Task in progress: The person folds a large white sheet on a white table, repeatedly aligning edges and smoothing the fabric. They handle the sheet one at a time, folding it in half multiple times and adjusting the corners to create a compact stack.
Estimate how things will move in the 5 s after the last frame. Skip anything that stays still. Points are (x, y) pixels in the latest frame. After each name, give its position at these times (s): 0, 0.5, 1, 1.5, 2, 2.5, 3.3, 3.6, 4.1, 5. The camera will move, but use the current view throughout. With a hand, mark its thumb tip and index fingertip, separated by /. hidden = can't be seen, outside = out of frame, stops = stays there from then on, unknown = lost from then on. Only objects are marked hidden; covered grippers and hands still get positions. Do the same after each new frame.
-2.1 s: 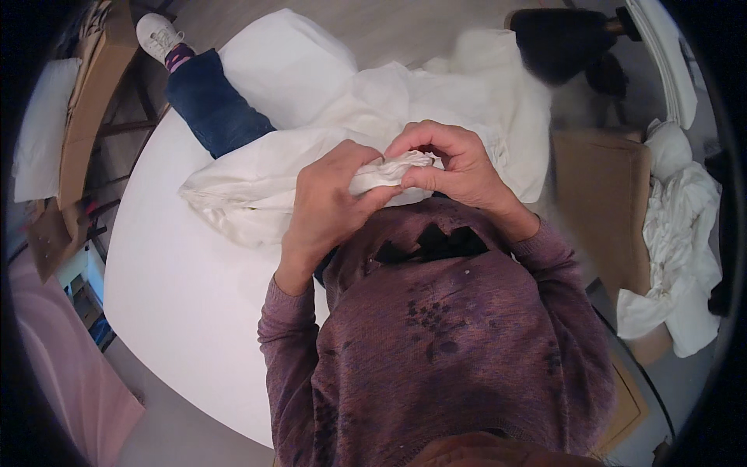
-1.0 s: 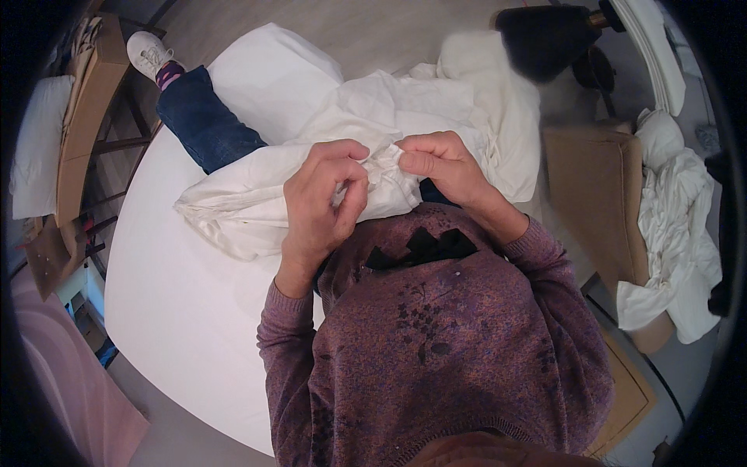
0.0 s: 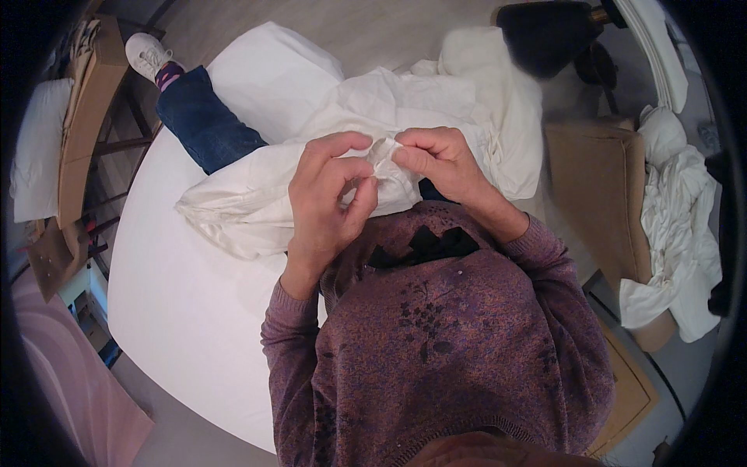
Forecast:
large white sheet: (379, 113) (376, 107) (370, 136) (375, 133) (370, 157) (379, 152) (287, 159) (250, 201) (307, 174) (341, 123)
left hand: (368, 174)/(366, 166) (352, 150)/(348, 143) (259, 197)/(239, 191) (258, 238)/(234, 247) (319, 350)/(312, 337) (179, 340)/(169, 307) (379, 189)/(372, 175) (376, 200)/(355, 172) (217, 209)/(209, 204) (149, 190)/(141, 192)
right hand: (398, 153)/(393, 159) (391, 164)/(380, 152) (423, 125)/(421, 119) (401, 173)/(400, 163) (415, 153)/(408, 134) (437, 151)/(438, 143) (373, 199)/(348, 164) (402, 175)/(383, 162) (512, 79)/(481, 68) unknown

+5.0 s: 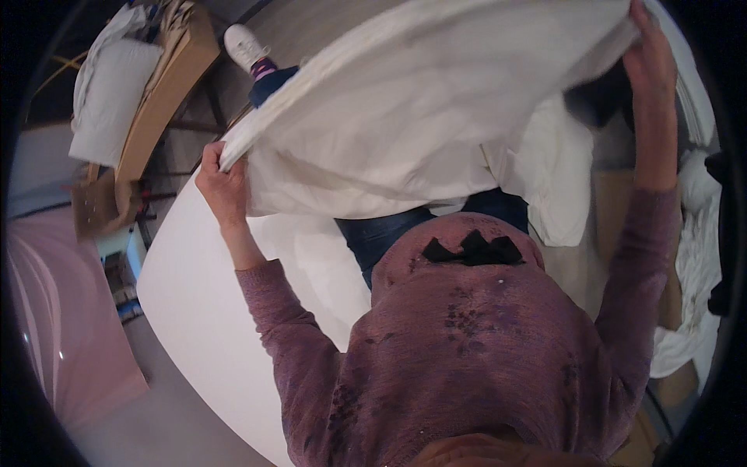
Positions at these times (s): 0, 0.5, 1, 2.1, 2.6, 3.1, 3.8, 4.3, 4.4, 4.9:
large white sheet: (420, 117) (582, 107) (636, 176) (476, 135) (460, 144) (482, 134) (522, 130) hidden hidden (676, 81)

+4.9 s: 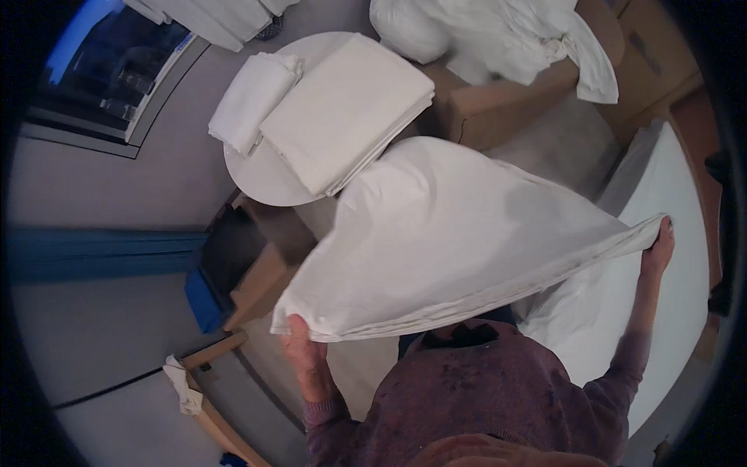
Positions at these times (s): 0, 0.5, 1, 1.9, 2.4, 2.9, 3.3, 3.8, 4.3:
large white sheet: (444, 239) (468, 253) (520, 318) (504, 294) (512, 268) (496, 237) (477, 247) (469, 251) (463, 250)
left hand: (291, 317)/(291, 288) (331, 243)/(335, 248) (339, 175)/(349, 157) (531, 242)/(535, 241) (535, 222)/(532, 233) (483, 257)/(489, 243) (447, 243)/(443, 233) (412, 222)/(416, 216) (405, 233)/(400, 224)
right hand: (666, 218)/(658, 215) (645, 291)/(641, 284) (617, 409)/(609, 411) (537, 281)/(532, 273) (535, 243)/(531, 235) (546, 258)/(545, 249) (546, 299)/(551, 286) (557, 304)/(561, 293) (543, 304)/(546, 295)

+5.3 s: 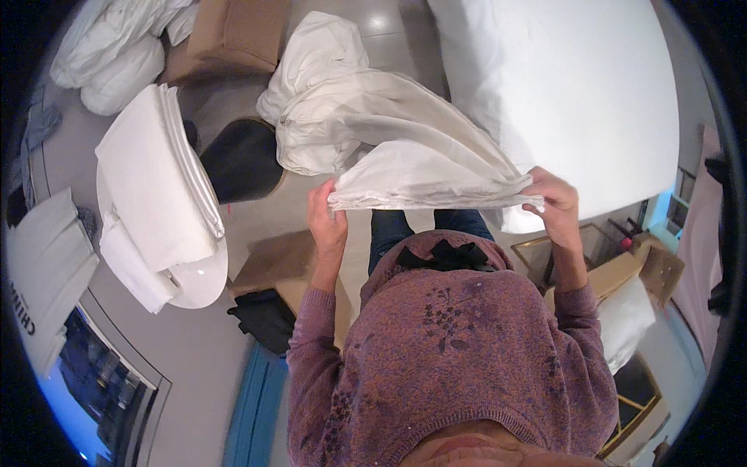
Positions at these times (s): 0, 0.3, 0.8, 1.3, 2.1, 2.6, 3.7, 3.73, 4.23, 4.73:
large white sheet: (391, 140) (413, 149) (694, 202) (510, 183) (599, 248) (584, 222) (604, 205) (598, 204) (577, 196) (578, 200)
left hand: (334, 207)/(333, 185) (330, 213)/(327, 198) unknown
right hand: (523, 201)/(519, 193) (511, 211)/(509, 202) (698, 221)/(706, 202) (520, 245)/(520, 238) (560, 269)/(561, 266) (561, 221)/(561, 217) (628, 173)/(620, 166) (623, 176)/(614, 170) (598, 206)/(591, 202) (606, 235)/(600, 229)

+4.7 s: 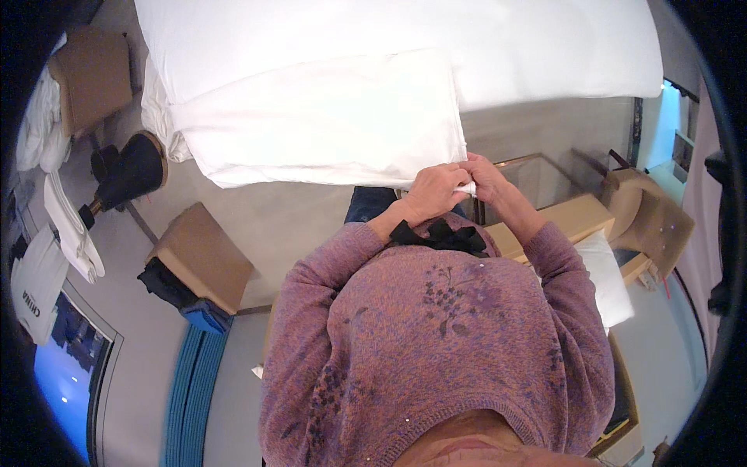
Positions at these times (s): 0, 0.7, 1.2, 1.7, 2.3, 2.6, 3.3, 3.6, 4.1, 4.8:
large white sheet: (327, 123) (329, 119) (314, 79) hidden (421, 27) (450, 21) (494, 45) (521, 41) (624, 49) (633, 44)
left hand: (465, 191)/(465, 183) (273, 159)/(280, 151) (193, 151)/(190, 141) unknown
right hand: (452, 166)/(443, 156) (467, 155)/(459, 132) (457, 87)/(452, 71) unknown

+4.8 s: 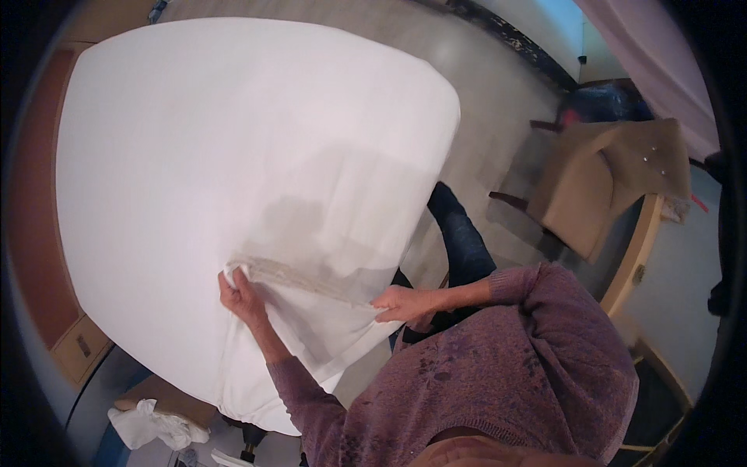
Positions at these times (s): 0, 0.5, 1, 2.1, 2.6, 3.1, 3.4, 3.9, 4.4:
large white sheet: (303, 321) (331, 155) (388, 65) (334, 157) (312, 209) (296, 221) (305, 258) (296, 267) (324, 261)
left hand: (232, 271)/(235, 269) (218, 92)/(224, 98) outside (228, 149)/(222, 160) (350, 245)/(365, 248) (274, 314)/(276, 301) (331, 341)/(333, 335) (279, 367)/(280, 356) (348, 357)/(347, 356)
right hand: (377, 318)/(376, 312) (434, 180)/(437, 179) (480, 10)/(474, 7) (425, 126)/(424, 130) (424, 123)/(414, 129) (420, 137)/(411, 147) (423, 129)/(420, 134) (427, 110)/(426, 112) (434, 115)/(429, 116)

